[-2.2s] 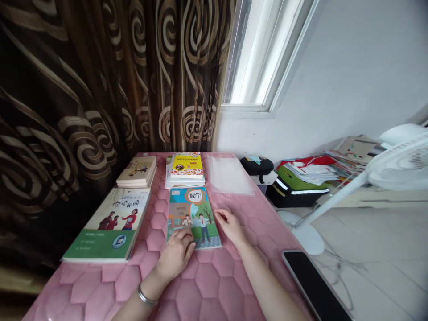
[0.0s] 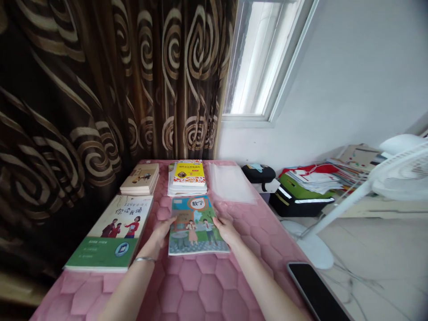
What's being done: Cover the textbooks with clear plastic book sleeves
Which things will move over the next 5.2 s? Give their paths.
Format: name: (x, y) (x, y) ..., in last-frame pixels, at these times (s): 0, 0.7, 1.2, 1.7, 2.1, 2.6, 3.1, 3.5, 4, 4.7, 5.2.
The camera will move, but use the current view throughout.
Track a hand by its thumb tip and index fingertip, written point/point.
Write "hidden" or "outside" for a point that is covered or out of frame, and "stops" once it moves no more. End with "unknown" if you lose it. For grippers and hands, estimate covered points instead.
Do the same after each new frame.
blue math textbook: hidden (199, 224) (198, 202) (199, 203) (202, 203) (198, 202) (195, 220) (153, 225) (122, 231) stops

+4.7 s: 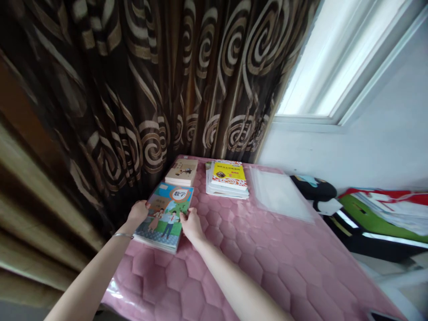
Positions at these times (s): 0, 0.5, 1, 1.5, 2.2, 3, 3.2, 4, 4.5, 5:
clear plastic book sleeve: hidden hidden hidden hidden (284, 188) (282, 189) (282, 192) (259, 256) (261, 255) (258, 252)
left hand: (147, 204)/(149, 207) (146, 204)/(148, 206) (147, 205)/(146, 203) (218, 225)/(221, 218) (219, 227)/(221, 220) (218, 226)/(221, 222) (218, 226)/(221, 222) (225, 232)/(221, 221) (223, 231)/(221, 222) (220, 220)/(222, 224)
right hand: (182, 213)/(185, 211) (183, 216)/(187, 209) (182, 216)/(185, 207) (265, 239)/(257, 241) (268, 204)/(267, 195) (274, 201)/(270, 200) (277, 204)/(271, 202) (276, 257)/(266, 247) (274, 234)/(274, 240) (252, 233)/(240, 230)

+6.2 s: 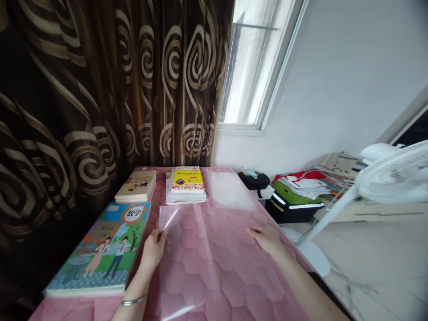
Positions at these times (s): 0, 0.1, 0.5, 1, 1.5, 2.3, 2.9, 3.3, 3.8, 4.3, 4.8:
clear plastic book sleeve: (214, 259) (214, 257) (213, 260) (211, 261) (210, 256) (198, 243) (194, 240) (192, 238) (196, 244) (208, 266) (210, 290)
yellow book with red patterned borders: (187, 179) (187, 179) (187, 179) (187, 179) (187, 179) (188, 179) (188, 178) (187, 177) (189, 193) (202, 247) (204, 244)
left hand: (165, 230)/(167, 235) (162, 231)/(163, 234) (161, 236)/(157, 230) (161, 234)/(162, 228) (186, 256)/(187, 237) (188, 256)/(188, 238) (190, 256)/(189, 237) (190, 255)/(189, 237) (189, 256)/(188, 238) stops

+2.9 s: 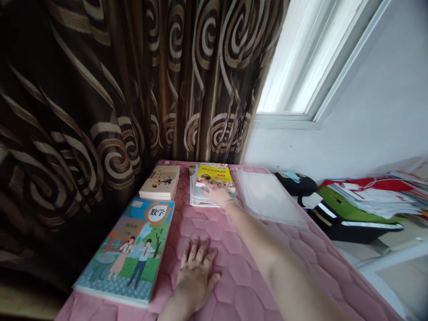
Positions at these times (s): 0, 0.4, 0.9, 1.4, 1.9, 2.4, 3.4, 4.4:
clear plastic book sleeve: (231, 266) (228, 263) (234, 274) (253, 309) outside outside (263, 319) (263, 319)
yellow book with red patterned borders: (215, 177) (213, 176) (218, 197) (243, 278) (240, 268) (258, 275) (308, 298) (305, 289)
left hand: (219, 274)/(217, 249) (220, 274)/(217, 249) (218, 275)/(216, 250) (216, 276)/(216, 251) (216, 278)/(216, 252) (214, 274)/(214, 250) outside/(269, 288) outside/(266, 285)
right hand: (211, 192)/(201, 190) (210, 193)/(204, 189) (221, 226)/(210, 223) (259, 275)/(248, 260) (243, 239)/(239, 239) (265, 250)/(260, 240) (305, 264)/(298, 262) (311, 263)/(303, 258)

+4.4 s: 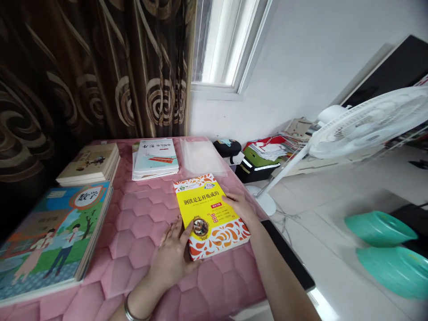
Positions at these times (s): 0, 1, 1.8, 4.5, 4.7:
clear plastic book sleeve: (164, 241) (164, 241) (164, 241) (158, 198) (160, 192)
yellow book with red patterned borders: (209, 214) (211, 214) (211, 216) (172, 237) (171, 235)
left hand: (197, 261)/(192, 223) (196, 260)/(194, 224) (201, 269)/(193, 224) (154, 157)/(156, 156) (159, 155)/(160, 155)
right hand: (221, 198)/(218, 197) (222, 197)/(220, 195) (221, 198)/(218, 197) (197, 287)/(187, 265) (189, 267)/(173, 253)

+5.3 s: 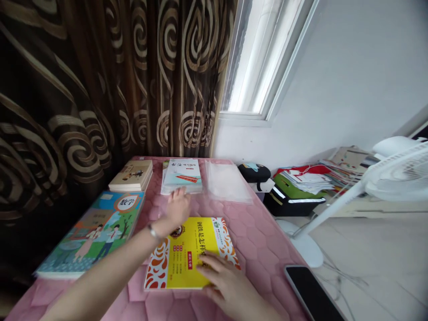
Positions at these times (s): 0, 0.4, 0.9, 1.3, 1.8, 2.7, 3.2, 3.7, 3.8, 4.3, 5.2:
clear plastic book sleeve: (189, 214) (194, 229) (195, 230) (194, 229) (192, 229) (188, 224) (190, 217) (189, 212) (190, 211) (187, 230) (191, 232)
left hand: (188, 204)/(190, 197) (175, 236)/(174, 223) (175, 237)/(175, 223) (170, 235)/(162, 220) (170, 234)/(162, 219) (169, 235)/(167, 221) (163, 207)/(163, 205) (169, 192)/(166, 194) (166, 195)/(163, 197) (164, 217)/(164, 209) (161, 285)/(174, 260)
right hand: (206, 280)/(195, 263) (220, 219)/(219, 217) (218, 221)/(218, 220) (219, 220)/(219, 220) (218, 221)/(219, 220) (176, 237)/(177, 224) (173, 243)/(177, 225) (175, 244)/(177, 225) (174, 244)/(177, 225) (190, 305)/(183, 263) (229, 283)/(213, 271)

